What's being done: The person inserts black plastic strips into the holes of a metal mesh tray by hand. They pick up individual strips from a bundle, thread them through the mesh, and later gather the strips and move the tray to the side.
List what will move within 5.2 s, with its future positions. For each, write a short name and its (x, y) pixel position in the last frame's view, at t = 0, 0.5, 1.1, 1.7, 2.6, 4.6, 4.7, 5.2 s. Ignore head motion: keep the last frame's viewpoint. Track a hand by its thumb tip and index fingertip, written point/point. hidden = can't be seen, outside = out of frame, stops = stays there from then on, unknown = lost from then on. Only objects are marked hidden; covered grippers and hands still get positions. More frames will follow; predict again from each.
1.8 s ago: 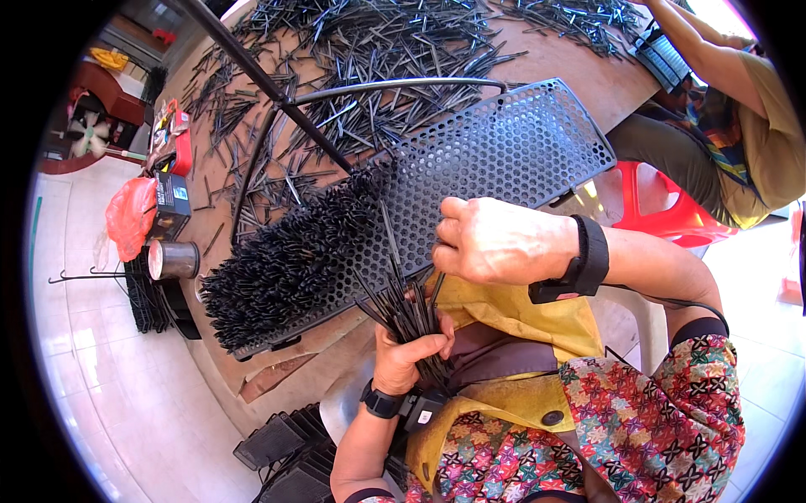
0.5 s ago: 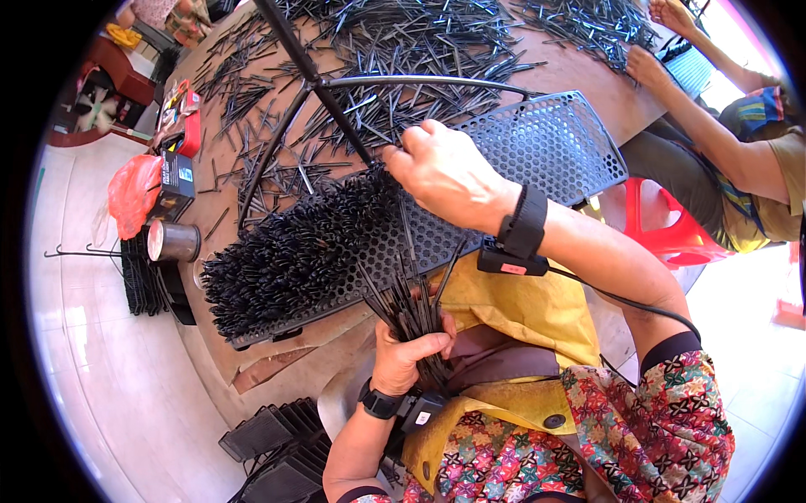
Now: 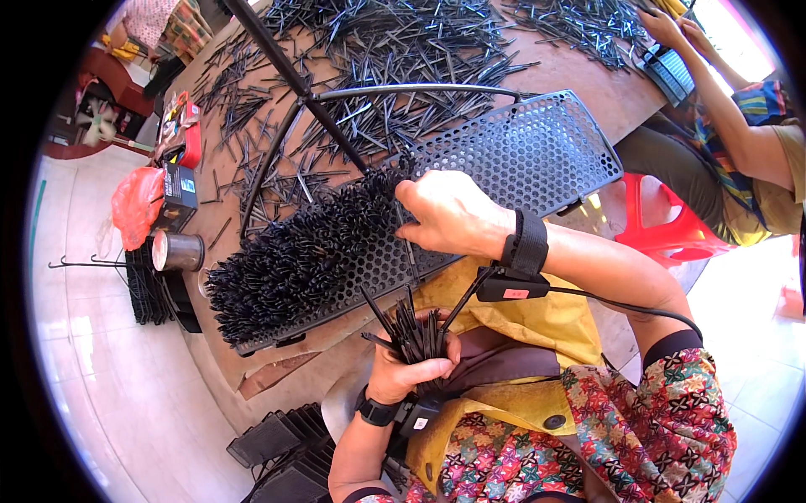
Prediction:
bundle of black plastic strips: (417, 340) (406, 338) (402, 333) (418, 327) (416, 325) (427, 321) (427, 322) (435, 323)
black plastic strip: (409, 249) (417, 216) (423, 231) (462, 137) hidden hidden hidden hidden
left hand: (448, 367)/(442, 311) (435, 364)/(430, 307) (427, 356)/(421, 300) (444, 347)/(434, 297) (444, 348)/(431, 293) (460, 335)/(446, 293) (460, 335)/(446, 293) (467, 338)/(460, 304)
right hand: (406, 229)/(418, 207) (472, 262)/(437, 236) (482, 269)/(463, 246) (486, 140)/(489, 133) (415, 150)/(439, 139) (427, 145)/(426, 138) (426, 148)/(423, 143) (429, 293)/(433, 270)

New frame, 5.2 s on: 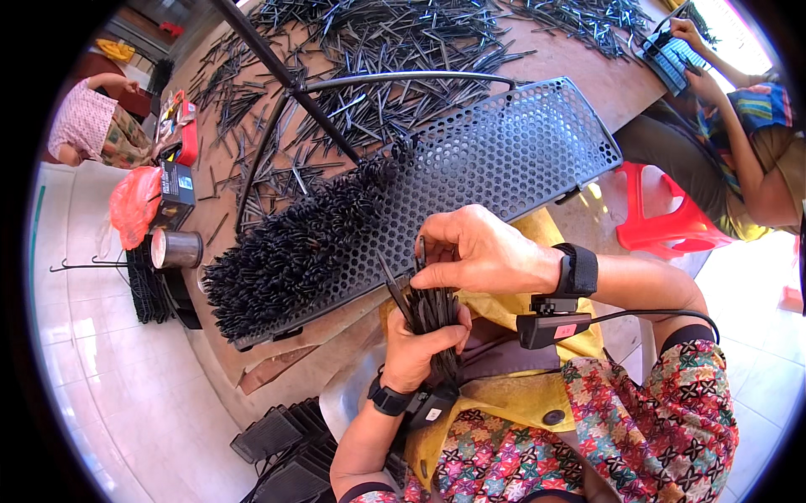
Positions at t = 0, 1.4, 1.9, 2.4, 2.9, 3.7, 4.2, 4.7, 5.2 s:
bundle of black plastic strips: (431, 314) (425, 308) (425, 307) (423, 311) (411, 327) (398, 350) (408, 342) (388, 345) (383, 345)
black plastic strip: hidden (455, 199) (404, 158) hidden hidden hidden hidden hidden hidden
black plastic strip: hidden hidden hidden hidden hidden (435, 314) (377, 208) hidden hidden
left hand: (464, 330)/(457, 296) (455, 321)/(445, 288) (457, 323)/(444, 287) (455, 325)/(446, 291) (446, 349)/(441, 316) (428, 345)/(421, 335) (440, 344)/(433, 333) (418, 341)/(402, 325) (413, 342)/(398, 323)
right hand: (424, 285)/(427, 261) (462, 160)/(463, 152) (418, 143)/(410, 132) (458, 279)/(411, 245) (458, 291)/(417, 269) (442, 309)/(436, 277) (387, 211)/(380, 190) (355, 219)/(327, 210) (400, 295)/(395, 275)

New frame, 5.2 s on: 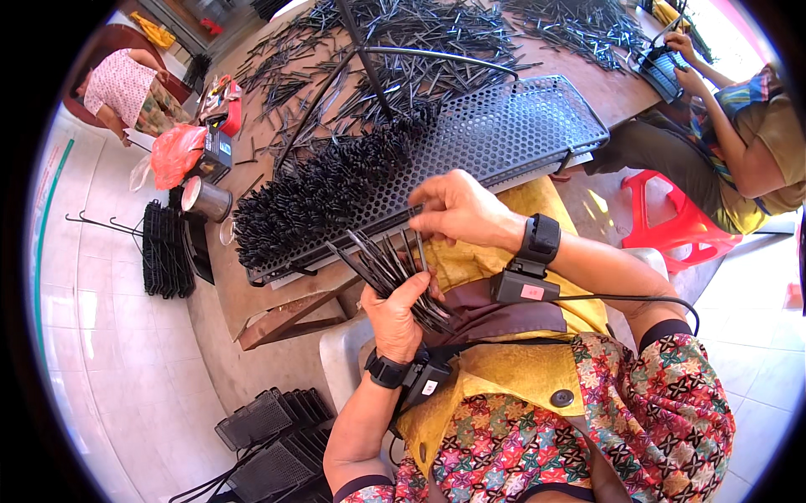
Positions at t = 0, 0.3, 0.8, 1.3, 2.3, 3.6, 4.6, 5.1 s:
bundle of black plastic strips: (394, 277) (396, 275) (402, 275) (409, 273) (417, 276) (386, 298) stops
black plastic strip: (421, 249) (418, 139) hidden hidden hidden hidden hidden hidden
left hand: (424, 274)/(411, 259) (422, 269)/(415, 259) (428, 272)/(422, 262) (440, 278)/(431, 261) (449, 283)/(442, 264) (425, 296)/(404, 280) (418, 287)/(397, 275) (415, 285)/(397, 273)
right hand: (416, 225)/(414, 213) (425, 144)/(427, 125) (403, 183)/(397, 165) (442, 147)/(441, 144) (415, 231)/(405, 195) (429, 249)/(428, 242) (391, 187)/(385, 181) (395, 178)/(398, 163)

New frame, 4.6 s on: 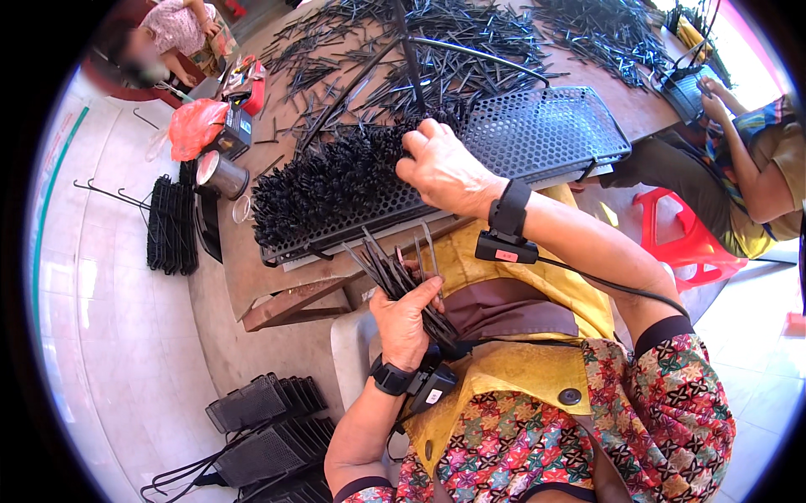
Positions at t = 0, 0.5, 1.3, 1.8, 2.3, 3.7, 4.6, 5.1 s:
bundle of black plastic strips: (402, 284) (402, 283) (416, 283) (421, 283) (423, 284) (410, 290) (447, 301) (457, 307)
left hand: (437, 280)/(417, 267) (435, 278)/(417, 265) (451, 289)/(440, 273) (451, 285)/(440, 270) (453, 287)/(444, 271) (430, 279)/(428, 269) (475, 311)/(471, 291) (486, 318)/(482, 306)
right hand: (418, 179)/(413, 173) (427, 170)/(431, 155) (421, 259)/(418, 256) (450, 147)/(451, 142) (411, 170)/(421, 161) (476, 324)/(461, 310) (417, 153)/(418, 139) (404, 199)/(399, 170)

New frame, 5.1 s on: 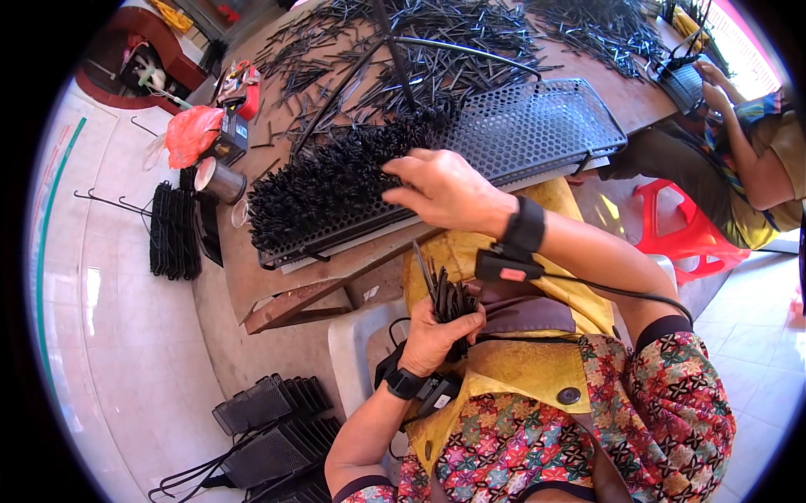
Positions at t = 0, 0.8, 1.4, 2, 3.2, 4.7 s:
bundle of black plastic strips: (452, 304) (405, 282) (399, 280) (389, 284) (389, 283) (408, 284)
left hand: (481, 315)/(477, 303) (422, 276)/(420, 262) (418, 273)/(412, 260) (410, 275)/(409, 272) (411, 274)/(404, 266) (433, 279)/(431, 279)
right hand: (395, 198)/(389, 169) (456, 317)/(454, 306) (431, 183)/(433, 168) (381, 180)/(378, 167) (377, 201)/(363, 183) (443, 180)/(443, 168)

